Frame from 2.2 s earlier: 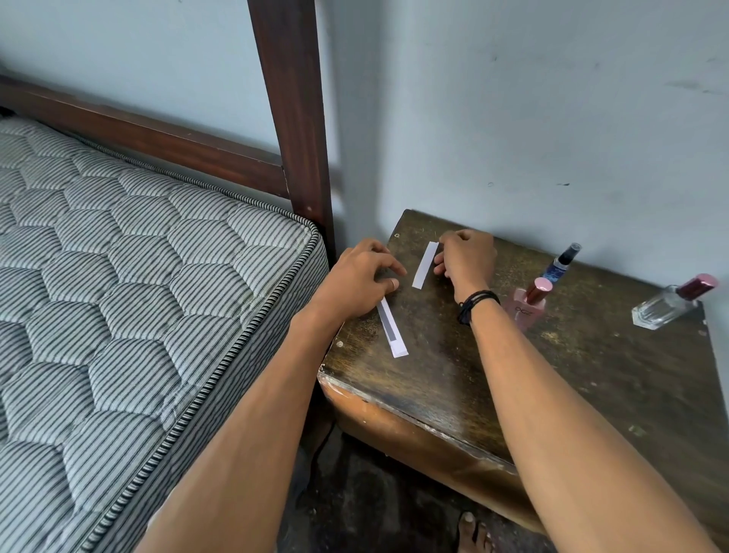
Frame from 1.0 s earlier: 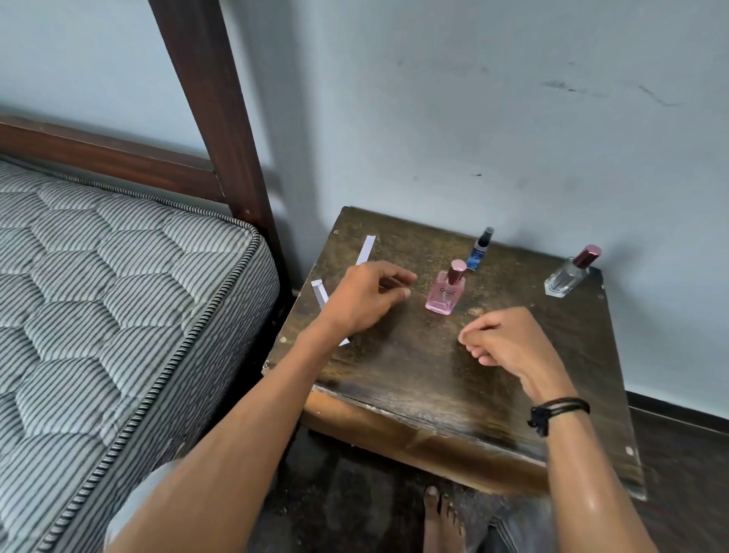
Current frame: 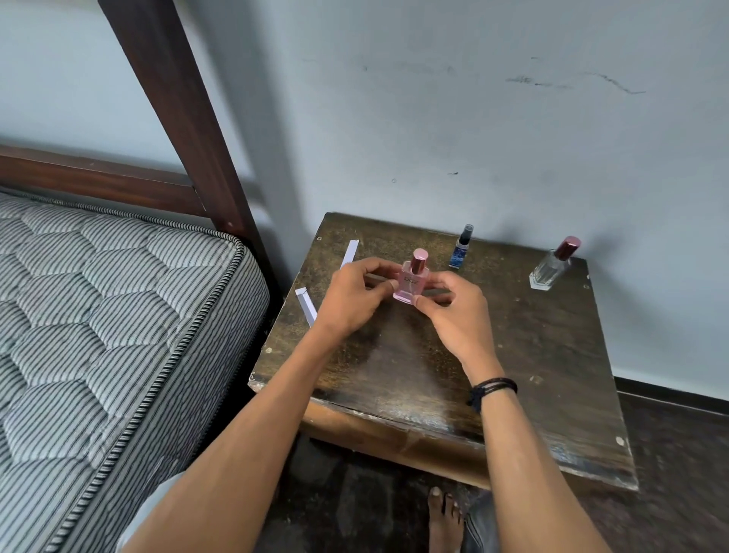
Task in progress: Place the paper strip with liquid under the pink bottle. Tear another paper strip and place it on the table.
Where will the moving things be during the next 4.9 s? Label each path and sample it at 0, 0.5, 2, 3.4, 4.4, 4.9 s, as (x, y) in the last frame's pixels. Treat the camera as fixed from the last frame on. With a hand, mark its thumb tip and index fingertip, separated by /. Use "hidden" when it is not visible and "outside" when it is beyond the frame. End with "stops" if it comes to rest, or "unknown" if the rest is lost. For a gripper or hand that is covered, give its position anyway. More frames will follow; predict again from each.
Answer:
pink perfume bottle: (411, 279) (388, 260) (351, 226) stops
stack of white paper strips: (308, 308) (308, 308) (308, 308) (307, 325) (316, 337) (316, 341)
left hand: (394, 283)/(402, 270) (372, 268)/(376, 255) (321, 259)/(331, 223) (300, 310)/(303, 283) (318, 296)/(317, 294) (321, 302)/(322, 297)
right hand: (414, 298)/(417, 280) (392, 278)/(397, 257) (363, 247)/(372, 216) (323, 336)/(316, 321) (352, 295)/(348, 289) (356, 292)/(352, 283)

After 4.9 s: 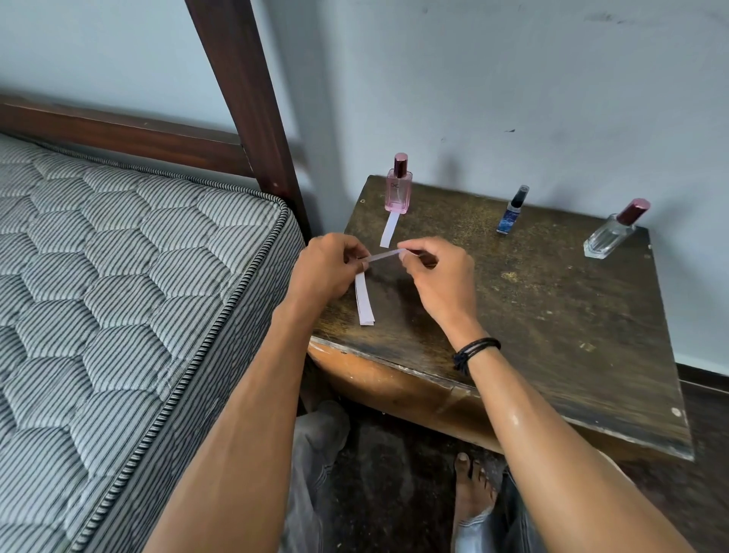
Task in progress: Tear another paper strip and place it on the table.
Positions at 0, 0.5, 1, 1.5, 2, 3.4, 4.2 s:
single white paper strip: (385, 255) (391, 255) (392, 256) (451, 243) (477, 280) (500, 287) (492, 298)
left hand: (367, 261)/(367, 257) (364, 269)/(367, 260) (365, 268)/(371, 253) (363, 266)/(367, 254) (384, 243)/(384, 234) (468, 273)/(478, 274) (471, 274)/(475, 269)
right hand: (404, 252)/(399, 243) (406, 256)/(404, 260) (409, 259)/(405, 267) (466, 245)/(464, 242) (499, 280)/(493, 278) (524, 290)/(519, 293) (503, 324)/(507, 322)

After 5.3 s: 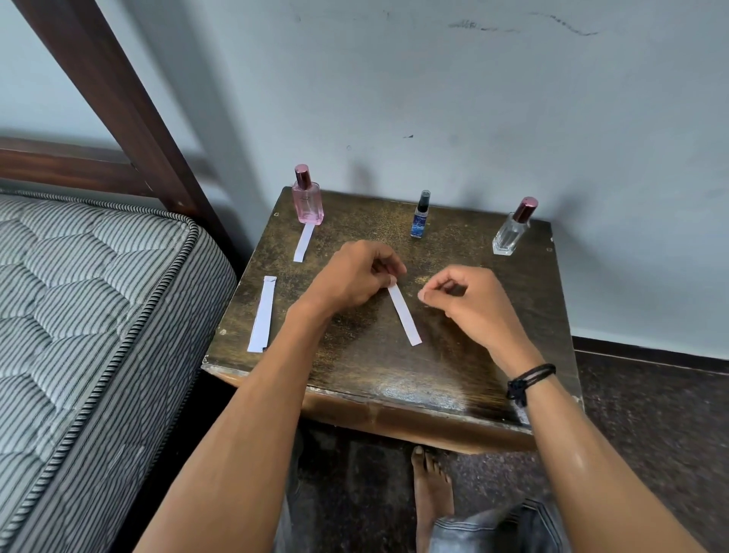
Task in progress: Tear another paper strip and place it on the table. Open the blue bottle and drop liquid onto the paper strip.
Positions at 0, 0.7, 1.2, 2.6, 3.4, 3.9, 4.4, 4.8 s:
small blue spray bottle: (420, 218) (419, 216) (413, 248) (404, 263) (417, 259) (421, 266) (426, 263) (428, 268)
small clear plastic cap: (425, 196) (424, 198) (413, 227) (392, 245) (362, 230) (361, 250) (359, 269) hidden
left hand: (393, 282)/(402, 274) (379, 264)/(384, 260) (401, 230)/(400, 222) (389, 243)/(391, 237) (361, 234)/(361, 230) (366, 265)/(368, 255) (374, 278)/(373, 258) (401, 291)/(398, 272)
right hand: (418, 294)/(422, 295) (407, 222)/(420, 216) (403, 259)/(407, 251) (403, 269)/(400, 259) (413, 265)/(409, 260) (419, 263)/(417, 236) (421, 260)/(425, 220) (422, 264)/(422, 227)

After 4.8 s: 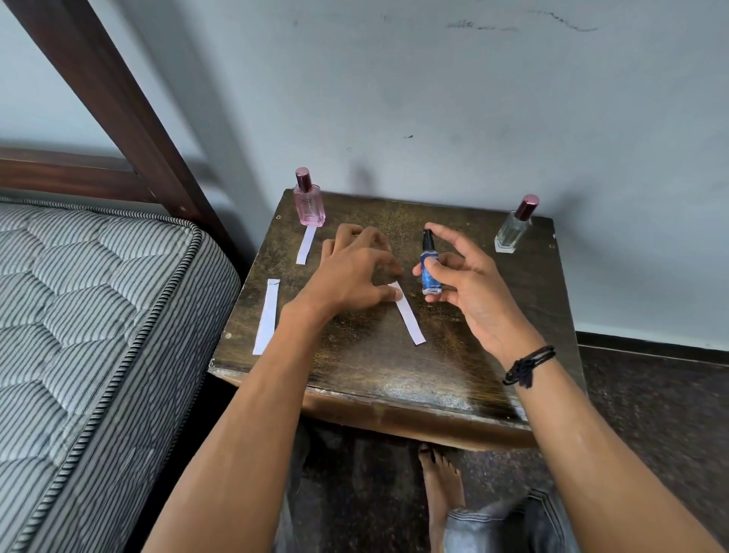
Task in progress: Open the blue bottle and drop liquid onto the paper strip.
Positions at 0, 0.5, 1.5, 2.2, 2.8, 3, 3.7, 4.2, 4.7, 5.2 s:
single white paper strip: (408, 314) (407, 313) (412, 296) (399, 293) (383, 300) (382, 299) (389, 292) (402, 272) (411, 284) (409, 295)
small blue spray bottle: (431, 268) (432, 272) (429, 277) (432, 296) (427, 304) (427, 299) (424, 287) (426, 283) (440, 279) (431, 284)
left hand: (404, 292)/(401, 272) (405, 295)/(403, 276) (407, 274)/(403, 267) (399, 275)/(407, 264) (397, 264)/(401, 262) (394, 267)/(400, 258) (388, 255)/(389, 253) (392, 255)/(390, 248) (394, 262)/(393, 255) (395, 266)/(395, 262)
right hand: (424, 265)/(424, 227) (424, 267)/(425, 231) (419, 271)/(421, 236) (422, 285)/(411, 261) (413, 295)/(403, 269) (416, 287)/(404, 266) (414, 289)/(401, 265) (415, 284)/(404, 263) (433, 262)/(419, 251) (418, 284)/(408, 268)

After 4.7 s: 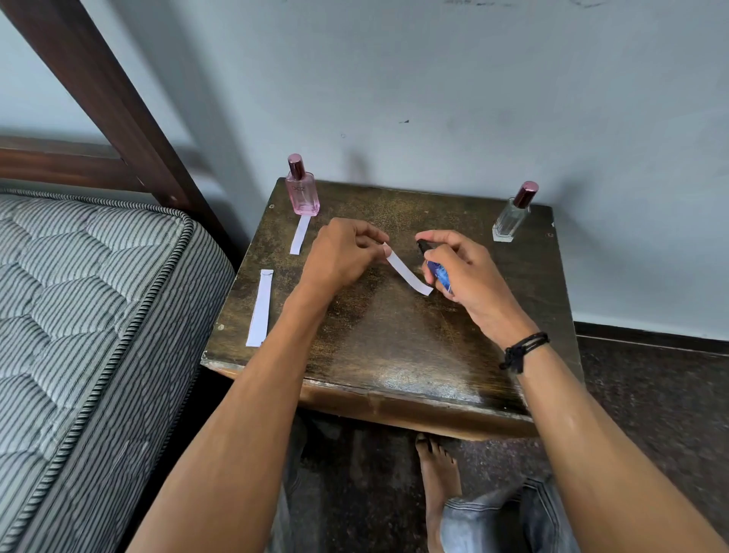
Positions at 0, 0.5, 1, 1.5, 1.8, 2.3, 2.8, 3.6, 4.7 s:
single white paper strip: (407, 274) (404, 285) (397, 279) (398, 279) (398, 279) (395, 279) (392, 277) (393, 277) (395, 269)
small blue spray bottle: (436, 268) (427, 273) (415, 285) (416, 286) (416, 286) (421, 284) (416, 289) (417, 288) (421, 281)
right hand: (429, 250)/(415, 240) (414, 274)/(404, 257) (400, 284)/(397, 266) (402, 285)/(399, 269) (402, 286)/(399, 271) (405, 284)/(403, 269) (401, 288)/(397, 272) (401, 287)/(398, 272) (407, 277)/(405, 260)

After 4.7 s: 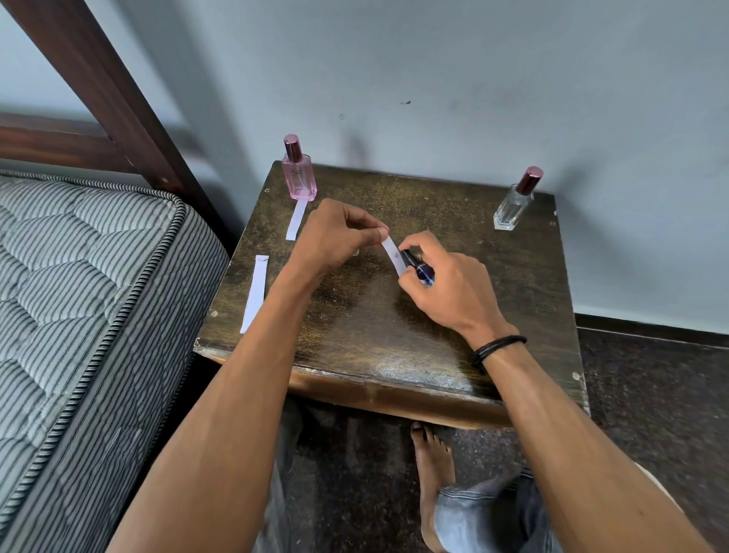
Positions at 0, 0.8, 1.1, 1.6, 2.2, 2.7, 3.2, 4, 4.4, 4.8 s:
single white paper strip: (394, 257) (395, 254) (395, 254) (394, 255) (388, 263) (385, 265) (388, 257) (382, 261) stops
left hand: (386, 234)/(384, 231) (382, 231)/(381, 228) (385, 232)/(385, 229) (384, 234)/(383, 231) (373, 234)/(373, 228) (371, 236)/(373, 231) (377, 222)/(377, 216) (370, 226)/(370, 221) (372, 225)/(372, 217) (375, 229)/(373, 220)

